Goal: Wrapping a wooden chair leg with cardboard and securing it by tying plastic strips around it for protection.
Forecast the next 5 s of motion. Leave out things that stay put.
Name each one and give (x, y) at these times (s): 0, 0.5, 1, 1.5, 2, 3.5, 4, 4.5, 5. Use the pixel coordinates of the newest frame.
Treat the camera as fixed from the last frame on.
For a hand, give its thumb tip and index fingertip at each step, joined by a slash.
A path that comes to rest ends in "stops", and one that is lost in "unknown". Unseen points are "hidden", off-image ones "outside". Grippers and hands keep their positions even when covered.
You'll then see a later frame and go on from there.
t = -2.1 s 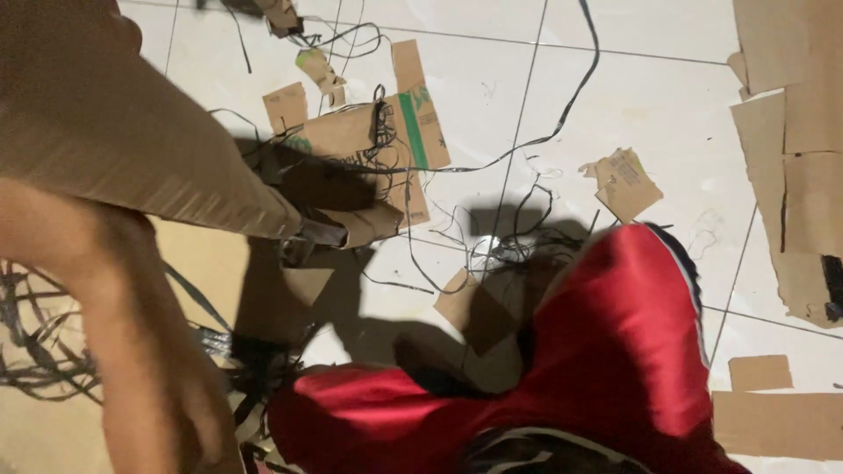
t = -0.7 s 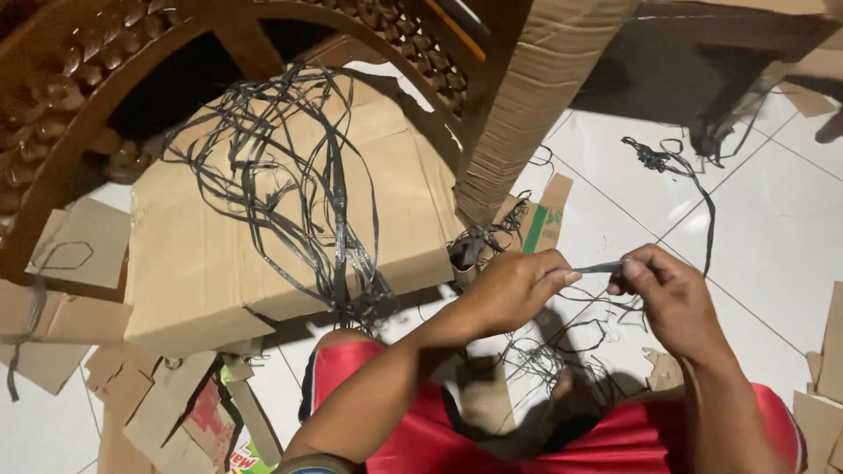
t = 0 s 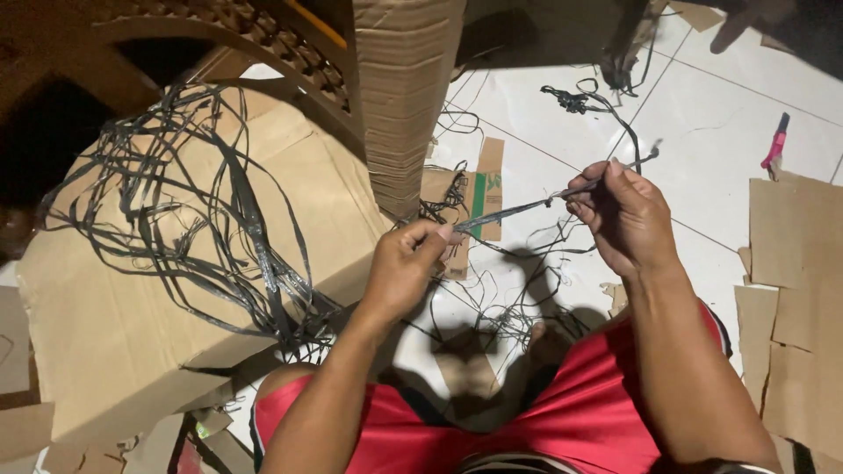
black plastic strip: (514, 211) (511, 202) (467, 212) (460, 11) (466, 93) (451, 120) (401, 136) (533, 131) (461, 162)
long creased cardboard wrap: (402, 86) (402, 86) (402, 86) (406, 52) (417, 34) (399, 58) (409, 51) stops
left hand: (449, 227)/(460, 239) (425, 208)/(436, 224) (450, 205)/(453, 210) (362, 108)/(363, 105) (360, 92)/(347, 66) (389, 159)/(367, 118) (381, 120)/(348, 86) (399, 121)/(340, 75) (402, 116)/(341, 74)
right hand: (611, 166)/(589, 175) (625, 166)/(601, 202) (490, 204)/(469, 213) (417, 94)/(430, 44) (435, 112)/(410, 107) (376, 103)/(382, 110) (376, 103)/(398, 94) (497, 137)/(477, 151) (438, 64)/(423, 70)

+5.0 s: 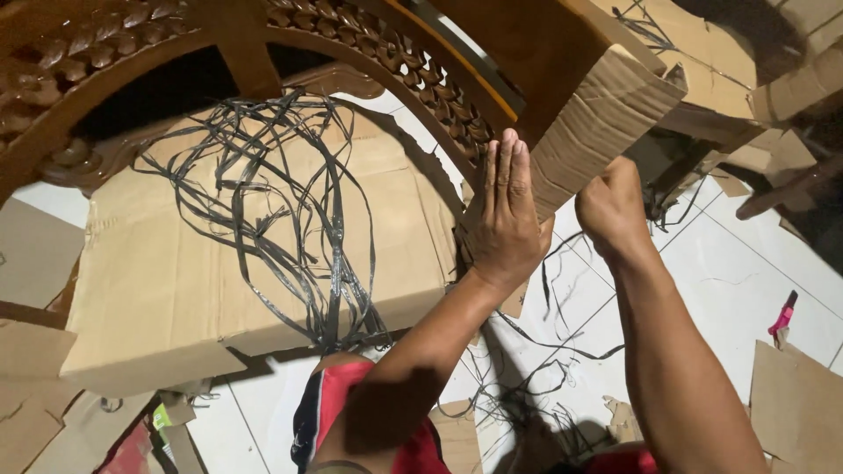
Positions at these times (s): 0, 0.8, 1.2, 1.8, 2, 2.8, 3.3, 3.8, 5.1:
black plastic strip: (566, 242) (505, 89) (512, 104) (482, 112) (477, 117) (512, 140) (515, 160) (521, 188) (515, 191)
long creased cardboard wrap: (580, 142) (585, 141) (588, 144) (573, 146) (575, 148) (569, 157) (586, 158) stops
left hand: (541, 189)/(524, 142) (529, 119)/(504, 87) (521, 116)/(516, 96) (507, 117)/(518, 123) (497, 118)/(514, 121) (500, 155)/(505, 156) (516, 181)/(521, 211) (529, 209)/(533, 239) (497, 223)/(507, 224)
right hand: (580, 159)/(559, 158) (563, 137)/(544, 133) (571, 144)/(551, 143) (601, 152)/(571, 152) (604, 164)/(604, 145) (536, 176)/(568, 166) (569, 191)/(573, 179) (553, 203)/(562, 189) (521, 209)/(507, 226)

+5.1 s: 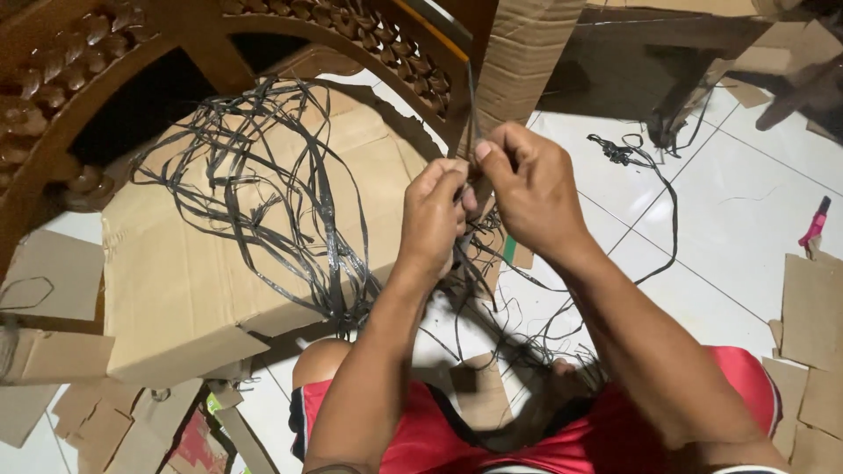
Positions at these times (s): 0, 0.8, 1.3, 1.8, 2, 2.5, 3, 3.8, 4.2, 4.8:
black plastic strip: (474, 132) (440, 147) (457, 171) (483, 169) (479, 158) (477, 152) (473, 147) (495, 115) (497, 120) (488, 117)
left hand: (464, 168)/(476, 167) (502, 159)/(507, 161) (511, 154)/(503, 151) (479, 156)/(497, 158) (490, 164)/(493, 171) (489, 160)/(492, 174) (483, 153)/(483, 152) (440, 116)/(447, 137) (437, 108)/(449, 124) (476, 136)/(482, 144)
right hand: (480, 148)/(470, 167) (434, 176)/(436, 184) (458, 219)/(458, 232) (506, 240)/(502, 256) (503, 237)/(502, 253) (522, 176)/(506, 150) (512, 146)/(492, 174) (599, 70)/(583, 94) (548, 85)/(532, 86) (474, 163)/(474, 125)

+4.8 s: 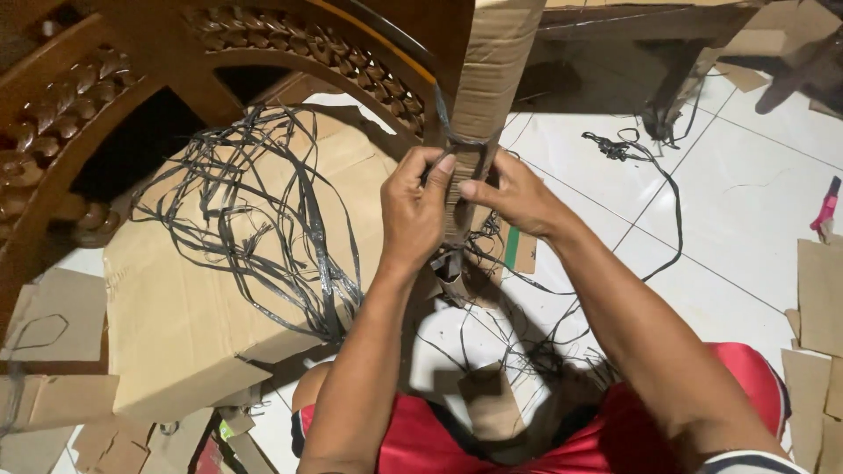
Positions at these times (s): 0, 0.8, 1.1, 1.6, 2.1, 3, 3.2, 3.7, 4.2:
black plastic strip: (461, 140) (461, 144) (451, 142) (461, 148) (464, 161) (466, 165) (470, 166) (465, 161) (472, 147)
long creased cardboard wrap: (481, 108) (477, 112) (477, 113) stops
left hand: (450, 159)/(458, 166) (407, 172)/(436, 189) (464, 167)/(436, 168) (503, 156)/(456, 130) (486, 166)/(445, 163) (477, 178)/(446, 168) (471, 180)/(445, 170) (471, 180)/(448, 171) (473, 166)/(453, 174)
right hand: (453, 185)/(452, 145) (448, 172)/(464, 161) (448, 178)/(474, 165) (439, 184)/(477, 162) (476, 214)/(496, 166) (490, 169)/(492, 173) (501, 160)/(507, 163) (482, 167)/(478, 172) (501, 131)/(498, 150)

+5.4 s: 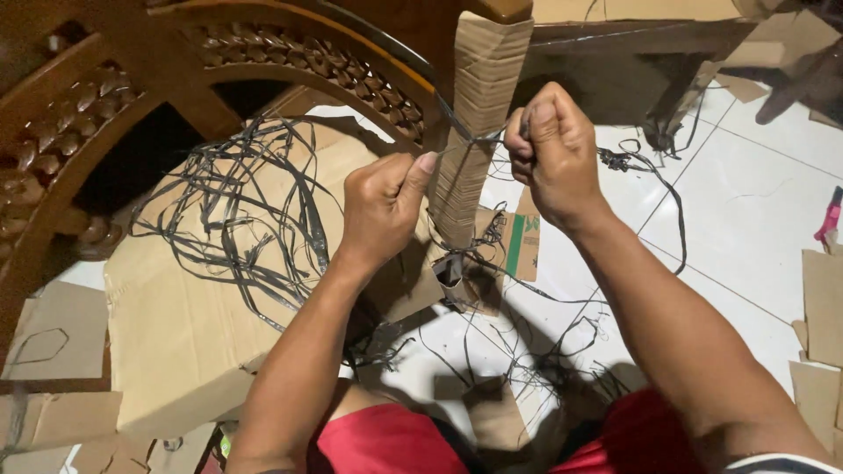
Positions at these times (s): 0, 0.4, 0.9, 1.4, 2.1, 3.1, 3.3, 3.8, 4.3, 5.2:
black plastic strip: (474, 140) (449, 148) (452, 136) (447, 115) (441, 146) (447, 141) (447, 139) (462, 121) (517, 126) (513, 135)
left hand: (428, 159)/(402, 202) (403, 139)/(414, 178) (451, 209)/(448, 179) (424, 121)/(448, 129) (325, 109)/(348, 117) (355, 150)/(353, 154) (333, 214)/(303, 224) (458, 120)/(474, 126) (512, 130)/(518, 130) (506, 147)/(500, 147)
right hand: (533, 100)/(530, 131) (464, 143)/(463, 150) (459, 137)/(461, 146) (501, 113)/(485, 120) (478, 147)/(474, 121) (471, 151)/(465, 155) (470, 150)/(464, 153) (471, 147)/(468, 150) (554, 132)/(525, 130) (518, 153)/(514, 139)

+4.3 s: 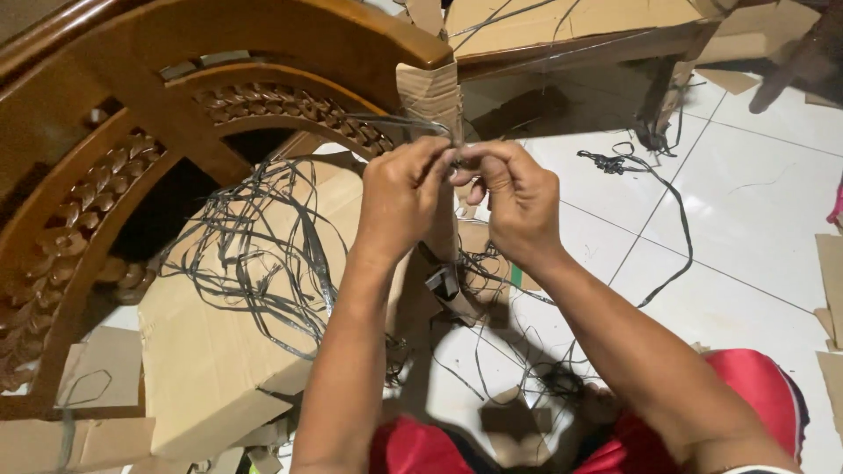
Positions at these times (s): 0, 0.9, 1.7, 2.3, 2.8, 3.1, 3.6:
black plastic strip: (456, 153) (460, 160) (453, 171) (450, 170) (441, 170) (446, 179) (456, 173)
left hand: (454, 157)/(460, 156) (453, 171)/(452, 172) (439, 158)/(451, 161) (442, 161)/(454, 166) (422, 161)/(438, 164) stops
right hand: (485, 155)/(462, 155) (466, 175)/(463, 163) (478, 187)/(473, 198) (450, 186)/(452, 157) (465, 180)/(459, 175) (462, 186)/(460, 189) (479, 172)/(480, 185)

